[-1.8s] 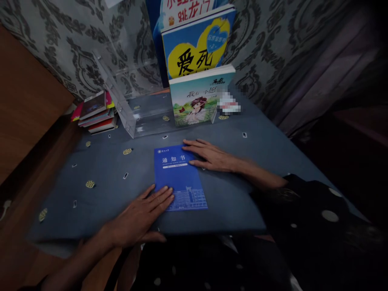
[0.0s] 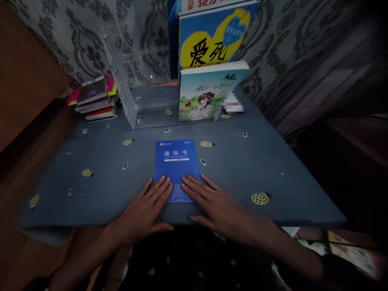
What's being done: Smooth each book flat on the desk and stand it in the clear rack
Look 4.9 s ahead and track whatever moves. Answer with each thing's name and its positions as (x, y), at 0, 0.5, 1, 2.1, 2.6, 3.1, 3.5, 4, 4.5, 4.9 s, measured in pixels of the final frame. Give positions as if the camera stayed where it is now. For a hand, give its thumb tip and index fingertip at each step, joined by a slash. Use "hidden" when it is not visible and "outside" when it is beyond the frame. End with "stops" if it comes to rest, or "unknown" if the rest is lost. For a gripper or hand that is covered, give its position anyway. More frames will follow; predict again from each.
thin blue booklet: (178, 169) (178, 169) (181, 188) (184, 203) (180, 202) (186, 176) (187, 153) (182, 158) (187, 158) (187, 158)
left hand: (172, 226)/(174, 186) (166, 148)/(169, 142) (159, 168)/(156, 162) (150, 196)/(157, 181) (153, 171)/(160, 164) (161, 149)/(163, 150) (166, 136)/(165, 137) (160, 145)/(163, 141) (171, 144)/(176, 139) (188, 136)/(194, 132)
right hand: (190, 217)/(179, 185) (194, 226)/(179, 203) (209, 229)/(194, 216) (218, 228)/(203, 222) (224, 222)/(210, 214) (219, 199)/(208, 193) (203, 174)/(194, 186) (193, 165)/(188, 157) (188, 169)/(184, 155) (188, 170)/(186, 155)

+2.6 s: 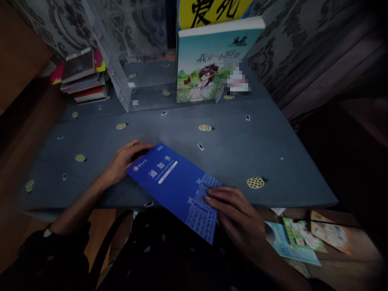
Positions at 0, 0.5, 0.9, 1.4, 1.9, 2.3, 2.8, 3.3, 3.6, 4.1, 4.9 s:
thin blue booklet: (175, 186) (181, 160) (184, 137) (178, 143) (184, 142) stops
left hand: (147, 156)/(155, 148) (155, 133)/(158, 134) (161, 119)/(161, 120) (155, 129)/(159, 124) (167, 128)/(173, 123) (186, 120)/(192, 114) (191, 132)/(200, 126) (203, 161)/(213, 156) (201, 175)/(212, 167) (161, 152)/(167, 141) (152, 127)/(152, 123)
right hand: (218, 205)/(204, 197) (214, 183)/(203, 177) (199, 158)/(190, 171) (189, 149)/(185, 141) (185, 154)/(181, 140) (185, 155)/(183, 140) (207, 122)/(197, 114) (196, 121)/(187, 116) (193, 129)/(185, 121) (192, 131)/(184, 122) (193, 142)/(186, 136)

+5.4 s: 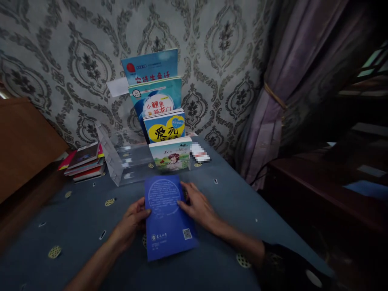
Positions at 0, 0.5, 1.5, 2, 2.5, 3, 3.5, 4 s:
thin blue booklet: (167, 214) (163, 193) (172, 151) (171, 156) stops
left hand: (157, 208)/(158, 201) (147, 194)/(152, 188) (154, 155)/(157, 155) (155, 160)/(155, 159) (155, 161)/(157, 160) (155, 162)/(156, 160) (156, 160)/(155, 157) (157, 158)/(148, 139)
right hand: (178, 201)/(176, 184) (181, 184)/(181, 188) (186, 151)/(184, 154) (189, 154)/(188, 148) (189, 154)/(182, 149) (189, 155)/(182, 151) (189, 156)/(183, 149) (189, 157)/(184, 148)

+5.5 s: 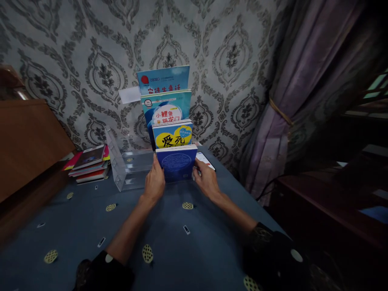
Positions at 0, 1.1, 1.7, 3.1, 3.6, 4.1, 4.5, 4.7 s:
book with brown back and blue illustrated front: (90, 157) (90, 157) (90, 157) (86, 164) (82, 224) (89, 226) (117, 234) (140, 230)
left hand: (162, 168)/(155, 152) (160, 170)/(157, 157) (143, 173)/(142, 159) (85, 177)/(90, 170) (72, 251)/(90, 231) (88, 220)/(91, 207) (114, 231)/(112, 213) (134, 232)/(131, 211)
right hand: (194, 168)/(190, 156) (194, 169)/(190, 156) (194, 172)/(191, 160) (187, 197)/(183, 195) (187, 198)/(183, 196) (185, 201)/(180, 200) (173, 211)/(167, 208) (165, 216)/(160, 208)

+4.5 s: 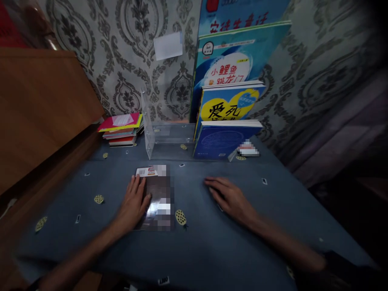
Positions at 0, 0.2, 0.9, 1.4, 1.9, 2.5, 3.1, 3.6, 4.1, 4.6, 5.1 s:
book with brown back and blue illustrated front: (152, 196) (175, 199) (189, 202) stops
left hand: (148, 193)/(145, 178) (167, 199)/(163, 180) (177, 185)/(178, 173) (185, 183)/(186, 172) (197, 181)/(201, 172) (199, 179)/(207, 172) (200, 183)/(208, 177) (202, 187)/(210, 181) (204, 196)/(212, 189) (211, 234)/(229, 228) (192, 210)/(204, 202)
right hand: (210, 188)/(201, 184) (201, 191)/(194, 183) (205, 189)/(198, 178) (204, 186)/(197, 174) (205, 186)/(200, 169) (208, 186)/(206, 165) (211, 185)/(207, 165) (214, 186)/(207, 168) (215, 185)/(208, 171) (215, 186)/(207, 173) (214, 187)/(202, 180)

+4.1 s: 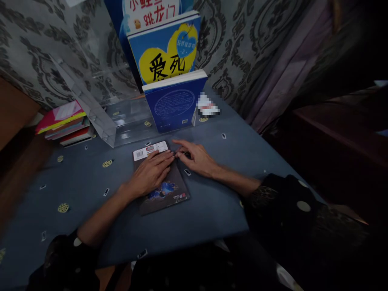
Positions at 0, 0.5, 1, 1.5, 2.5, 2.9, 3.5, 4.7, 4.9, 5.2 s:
book with brown back and blue illustrated front: (159, 176) (159, 176) (159, 176) (159, 176) (159, 176) (159, 176) (189, 230) (159, 172) stops
left hand: (169, 168)/(177, 159) (177, 201)/(192, 189) (159, 185)/(170, 174) (129, 158)/(137, 147) (131, 162)/(136, 149) (137, 174)/(145, 161) (144, 223)/(154, 202) (144, 161)/(145, 150) (151, 156)/(156, 145) (161, 148)/(169, 140)
right hand: (178, 154)/(170, 142) (179, 155)/(170, 145) (176, 156)/(165, 153) (140, 171)/(132, 163) (155, 218)/(140, 197) (188, 240)/(165, 213) (227, 263)/(208, 245) (165, 161)/(164, 147) stops

